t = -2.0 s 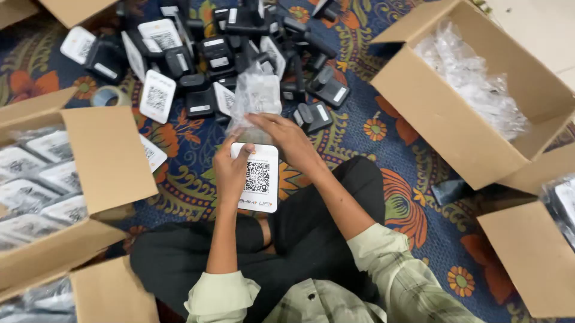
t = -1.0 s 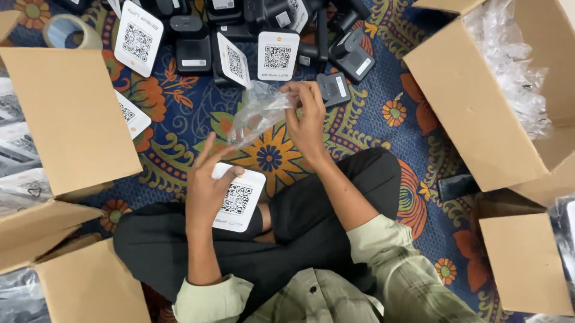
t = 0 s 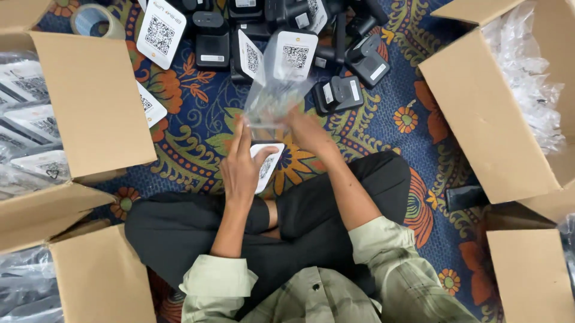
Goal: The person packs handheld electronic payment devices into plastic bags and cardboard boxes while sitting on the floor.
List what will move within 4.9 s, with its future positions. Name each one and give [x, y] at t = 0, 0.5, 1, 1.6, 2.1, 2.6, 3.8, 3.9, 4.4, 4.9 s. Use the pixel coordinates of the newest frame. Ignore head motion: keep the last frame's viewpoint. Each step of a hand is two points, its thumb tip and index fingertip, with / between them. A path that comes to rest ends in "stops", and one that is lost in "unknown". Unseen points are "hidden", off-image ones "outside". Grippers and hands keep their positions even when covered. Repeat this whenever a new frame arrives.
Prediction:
black payment device with white QR face: [264, 167] [259, 164] [301, 135] [296, 144] [281, 167] [289, 140] [254, 141] [256, 140] [269, 144] [273, 139]
clear plastic bag: [274, 94] [259, 105] [255, 127] [258, 132] [240, 99] [235, 99] [227, 112] [233, 112] [282, 129] [292, 129]
left hand: [277, 151]/[244, 123] [249, 139]/[225, 119] [230, 135]/[236, 127] [247, 138]/[248, 147] [252, 150]/[252, 129] [275, 162]/[272, 140] [236, 141]/[221, 138] [237, 134]/[229, 134] [219, 133]/[233, 142] [241, 128]/[242, 132]
right hand: [291, 128]/[274, 114] [297, 153]/[289, 136] [312, 147]/[301, 146] [315, 148]/[305, 137] [301, 159]/[296, 166] [307, 138]/[298, 152] [273, 135]/[275, 134] [271, 137]/[275, 138] [258, 170]/[266, 168] [265, 152]/[278, 148]

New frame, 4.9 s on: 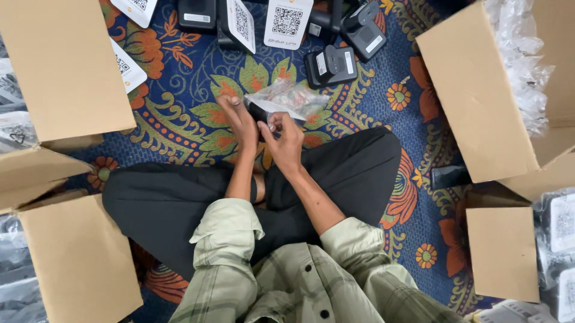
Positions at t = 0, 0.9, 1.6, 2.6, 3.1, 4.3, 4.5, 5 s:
black payment device with white QR face: [268, 110] [259, 109] [269, 106] [274, 112] [270, 118] [239, 78] [240, 79] [233, 84]
clear plastic bag: [287, 100] [285, 107] [279, 110] [273, 109] [271, 115] [238, 81] [239, 81] [233, 87]
left hand: [234, 98]/[234, 103] [228, 99]/[245, 117] [236, 105]/[256, 109] [266, 93]/[270, 97] [259, 91]/[259, 92] [201, 102]/[210, 99] [211, 91]/[223, 90] [232, 96]/[243, 91]
right hand: [260, 124]/[273, 120] [267, 122]/[276, 99] [267, 118]/[277, 97] [279, 106]/[280, 74] [269, 109]/[258, 82] [260, 107]/[270, 93] [251, 103]/[256, 73] [256, 110]/[261, 89]

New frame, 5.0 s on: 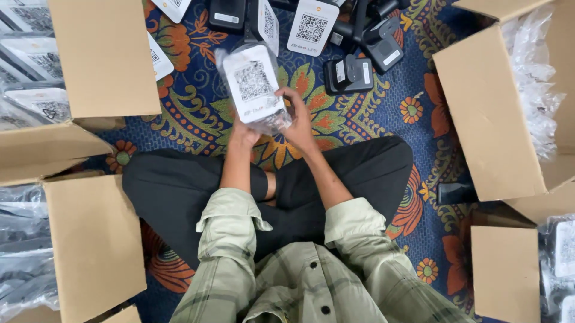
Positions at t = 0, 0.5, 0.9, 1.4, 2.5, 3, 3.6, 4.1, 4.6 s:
black payment device with white QR face: [253, 84] [277, 112] [281, 104] [277, 112] [275, 107] [277, 79] [275, 77] [281, 84] [272, 87]
clear plastic bag: [252, 88] [274, 110] [280, 101] [278, 105] [276, 103] [277, 81] [274, 83] [281, 88] [268, 87]
left hand: [249, 97]/[261, 92] [244, 95]/[259, 102] [254, 98]/[256, 83] [261, 62]/[267, 76] [241, 92]/[250, 91] [247, 88]/[243, 78] [273, 115]/[263, 117] [252, 76]/[254, 87] [242, 89]/[250, 97]
right hand: [275, 112]/[282, 91] [284, 93]/[284, 86] [278, 102]/[284, 78] [302, 88]/[304, 83] [278, 122]/[289, 94] [279, 112]/[297, 79] [286, 119]/[298, 97] [295, 96]/[296, 89] [277, 118]/[283, 98]

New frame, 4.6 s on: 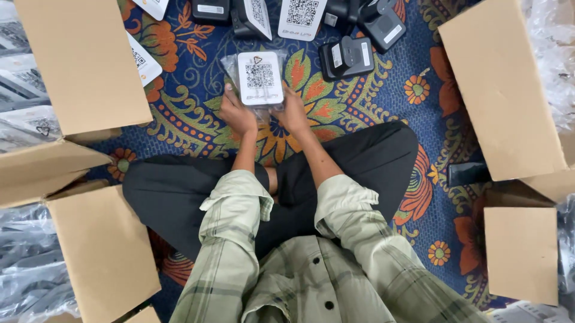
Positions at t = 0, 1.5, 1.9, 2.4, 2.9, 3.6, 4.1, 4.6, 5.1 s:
black payment device with white QR face: [260, 79] [248, 96] [245, 93] [228, 77] [215, 77] [226, 88] [262, 103] [269, 101] [251, 108]
clear plastic bag: [256, 80] [253, 94] [250, 91] [233, 80] [212, 76] [234, 83] [253, 99] [263, 96] [248, 100]
left hand: [227, 84]/[239, 91] [205, 80]/[215, 75] [198, 95]/[227, 79] [210, 86]/[214, 91] [204, 91]/[224, 87] [187, 97]/[225, 76] [212, 90]/[247, 80] [206, 95]/[230, 83] [211, 88]/[235, 89]
right hand: [268, 111]/[273, 90] [255, 117]/[254, 108] [267, 107]/[264, 101] [258, 100]/[261, 76] [230, 79]/[236, 55] [249, 95]/[247, 85] [277, 102]/[267, 98] [269, 101]/[268, 96] [255, 92]/[264, 63]

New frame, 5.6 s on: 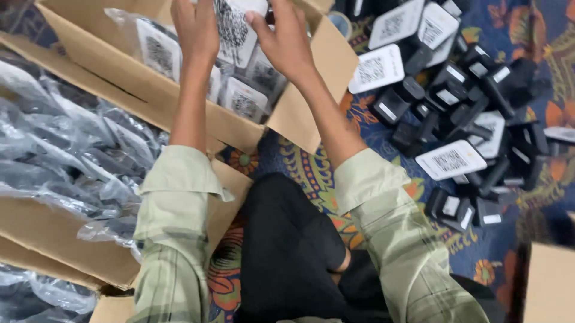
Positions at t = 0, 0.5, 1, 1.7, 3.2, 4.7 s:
black payment device with white QR face: [234, 29] outside outside outside [184, 25] [184, 25]
clear plastic bag: [234, 29] outside outside outside [193, 27] [193, 27]
black payment device with white QR face: [414, 136] [414, 136] [414, 136] [414, 136] [398, 133] outside
left hand: outside outside outside outside [404, 114]/[391, 114] outside
right hand: [249, 14]/outside [172, 1]/outside [176, 11]/outside [171, 14]/outside [390, 147]/[400, 121] outside

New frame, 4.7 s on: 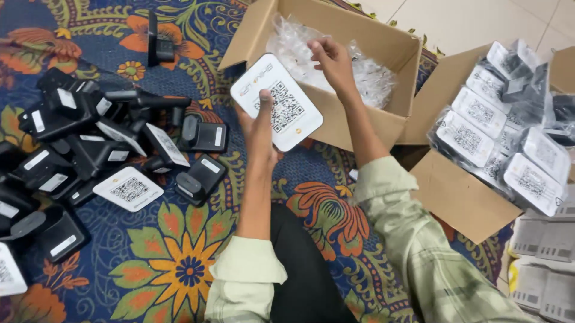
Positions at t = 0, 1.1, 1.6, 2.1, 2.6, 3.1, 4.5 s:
black payment device with white QR face: [277, 102] [270, 138] [140, 271] [153, 280] [147, 276] [157, 271] [185, 278]
clear plastic bag: hidden [366, 22] [114, 180] [141, 214] [136, 158] [142, 222] [169, 216]
left hand: [266, 92]/[249, 81] [263, 115]/[266, 100] [129, 244]/[118, 208] [133, 275]/[164, 254] [130, 281]/[164, 263] [143, 276]/[169, 254] [182, 270]/[182, 253]
right hand: [312, 44]/[309, 47] [352, 38]/[366, 34] [151, 185]/[144, 184] [170, 186]/[170, 180] [187, 176]/[179, 166] [185, 226]/[173, 220] [195, 229]/[198, 225]

